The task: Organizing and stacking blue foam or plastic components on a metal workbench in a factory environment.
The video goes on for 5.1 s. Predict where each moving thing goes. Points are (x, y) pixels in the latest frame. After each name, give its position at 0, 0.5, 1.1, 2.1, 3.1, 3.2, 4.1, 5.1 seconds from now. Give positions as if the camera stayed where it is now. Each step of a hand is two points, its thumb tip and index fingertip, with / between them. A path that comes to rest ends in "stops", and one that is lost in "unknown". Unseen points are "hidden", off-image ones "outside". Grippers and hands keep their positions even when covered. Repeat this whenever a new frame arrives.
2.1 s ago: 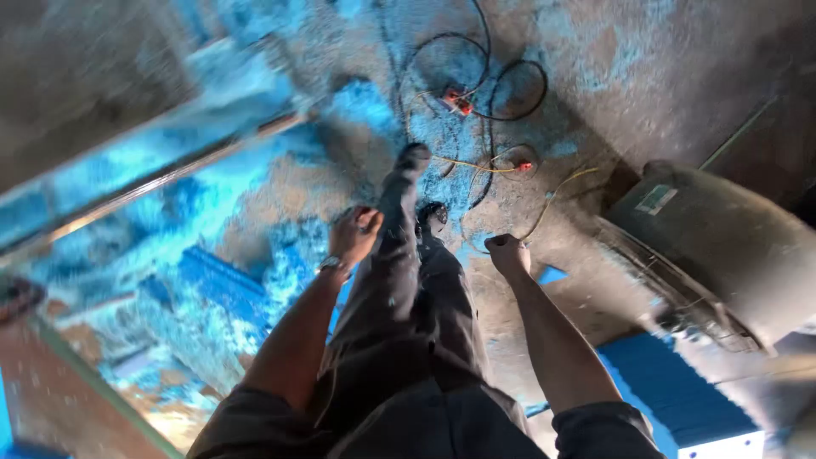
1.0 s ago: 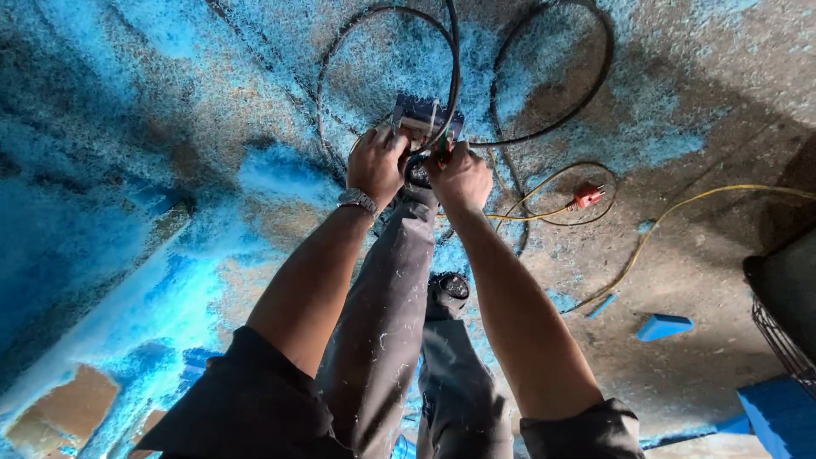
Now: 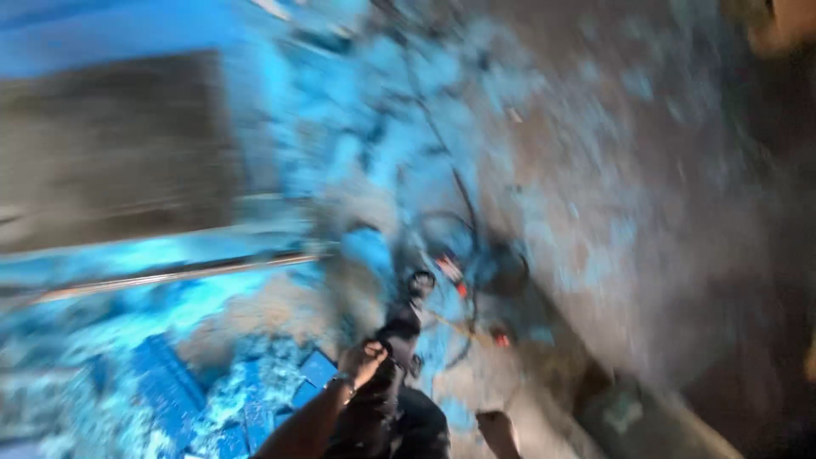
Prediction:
left hand: (384, 353)/(384, 353) (243, 396)/(243, 397) outside outside outside outside outside outside
right hand: (475, 412)/(478, 417) (441, 354)/(446, 352) outside outside outside outside outside outside

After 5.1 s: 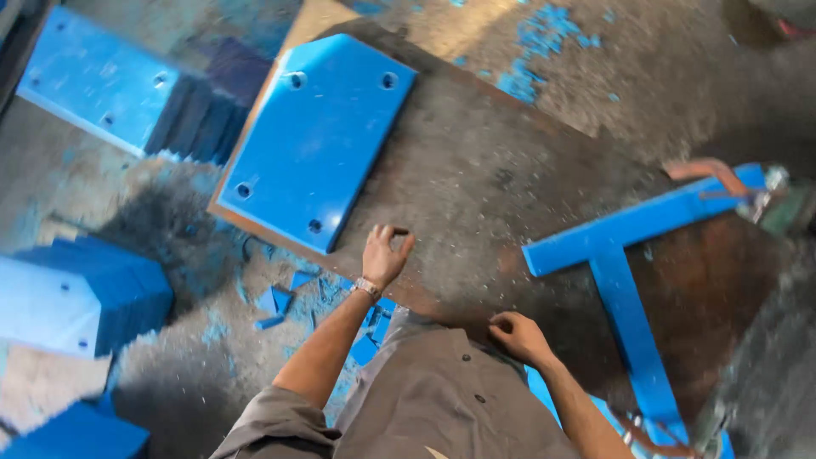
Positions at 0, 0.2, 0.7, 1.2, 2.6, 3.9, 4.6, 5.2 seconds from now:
small blue triangular offcut: outside outside outside outside (784, 353) (506, 388) hidden hidden
sliding metal table with clamped blue guide: (491, 210) (481, 207) (499, 198) (513, 194) (504, 209) (490, 201) (471, 199) (471, 199)
left hand: (412, 238)/(404, 233) (478, 313)/(474, 274) (529, 336)/(519, 274) (533, 340)/(525, 279) (524, 336)/(525, 285) (529, 340)/(519, 290) (504, 332)/(508, 289) (571, 350)/(553, 326)
right hand: (493, 329)/(495, 323) (507, 352)/(509, 344) (534, 453)/(531, 448) outside (798, 351)/outside (513, 411)/(513, 382) outside outside

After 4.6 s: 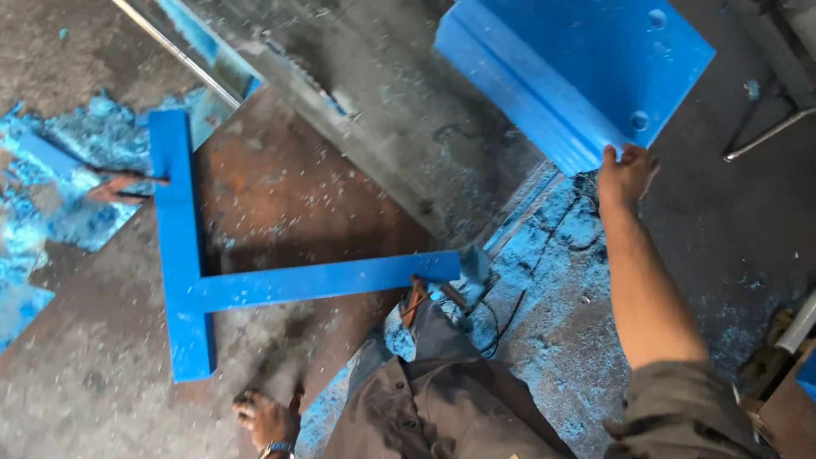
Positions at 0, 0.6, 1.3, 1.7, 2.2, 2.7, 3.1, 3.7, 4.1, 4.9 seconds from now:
rectangular blue plastic plate with holes: (602, 57) (573, 27) (543, 109) (426, 178) (259, 199) (232, 204) (245, 203) (243, 211) (236, 208) (230, 205)
left hand: (299, 396)/(245, 391) (310, 359)/(287, 365) (456, 84)/(444, 90) (341, 212)/(336, 205) (246, 251)/(249, 249) (235, 257)/(213, 251) (247, 267)/(217, 239) (232, 273)/(215, 251) (207, 262)/(182, 253) (214, 256)/(143, 243)
right hand: (606, 148)/(623, 150) (617, 119)/(628, 120) (577, 248)/(593, 231) (547, 262)/(560, 227) (408, 210)/(407, 188) (398, 218)/(406, 200) (402, 218)/(422, 202) (403, 234)/(421, 221) stops

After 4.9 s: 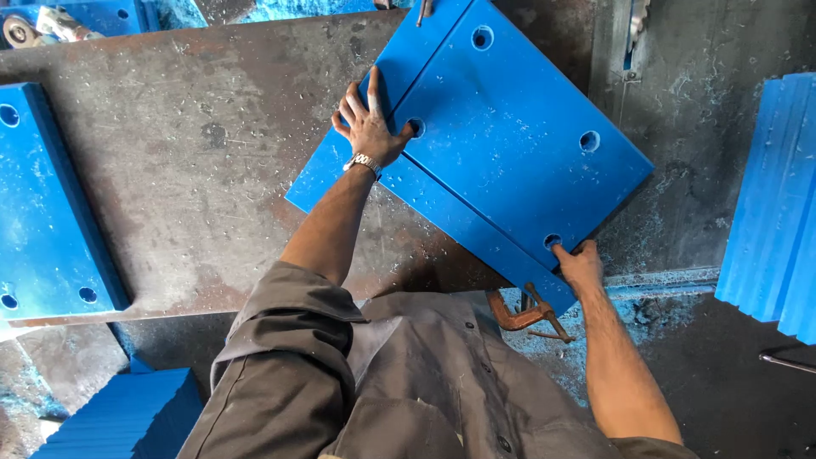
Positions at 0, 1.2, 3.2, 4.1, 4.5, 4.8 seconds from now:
rectangular blue plastic plate with holes: (516, 138) (655, 233) hidden hidden hidden hidden
left hand: (409, 133)/(373, 69) (653, 284)/(657, 266) outside outside outside outside
right hand: (555, 247)/(577, 245) (515, 395)/(509, 392) outside outside outside outside

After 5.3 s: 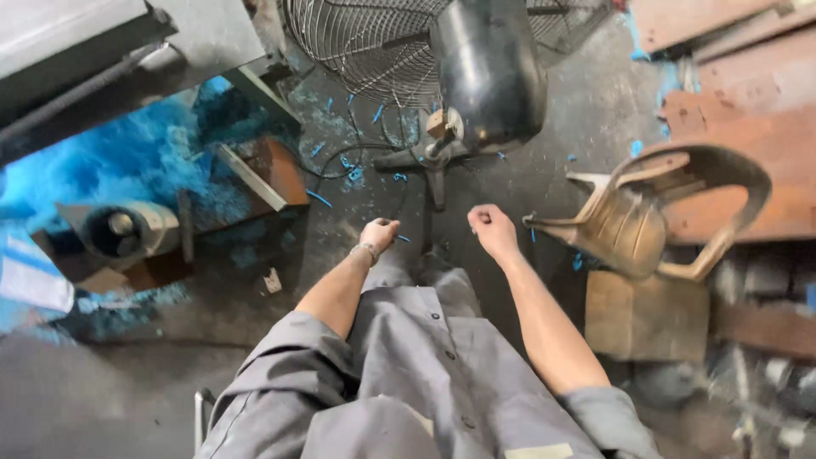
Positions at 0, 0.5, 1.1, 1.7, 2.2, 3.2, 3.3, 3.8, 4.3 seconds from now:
black pedestal fan: (482, 64) (484, 51) (479, 36) (472, 80) (483, 93) (430, 131) (431, 131) (397, 146) (361, 157)
left hand: (400, 224)/(396, 227) (453, 145)/(453, 137) (468, 130)/(483, 120) (511, 185)/(510, 169) (545, 200)/(536, 183) (523, 236)/(502, 219) (524, 238)/(503, 222) (490, 255)/(474, 239) (465, 273)/(456, 252)
right hand: (471, 218)/(471, 217) (440, 123)/(452, 106) (474, 109)/(476, 87) (478, 124)/(473, 100) (484, 143)/(476, 119) (507, 159)/(492, 137) (508, 161)/(492, 140) (521, 160)/(503, 138) (551, 206)/(529, 185)

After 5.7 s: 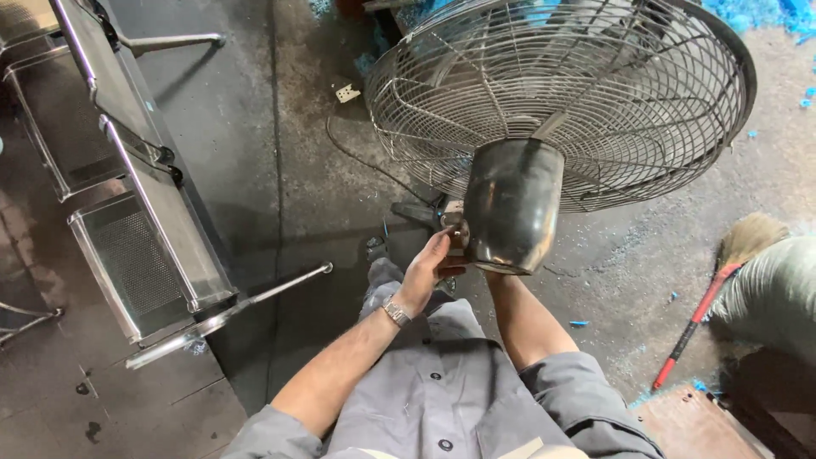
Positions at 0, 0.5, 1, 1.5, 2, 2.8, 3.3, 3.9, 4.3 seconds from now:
black pedestal fan: (525, 150) (526, 156) (544, 207) (544, 207) hidden hidden hidden hidden hidden
left hand: (442, 238)/(458, 229) (433, 249)/(441, 248) (302, 169)/(304, 172) (179, 37)/(191, 47) outside outside outside outside outside
right hand: (460, 231)/(472, 212) (455, 263)/(461, 256) (421, 276)/(429, 288) (308, 170)/(318, 174) outside outside outside outside outside

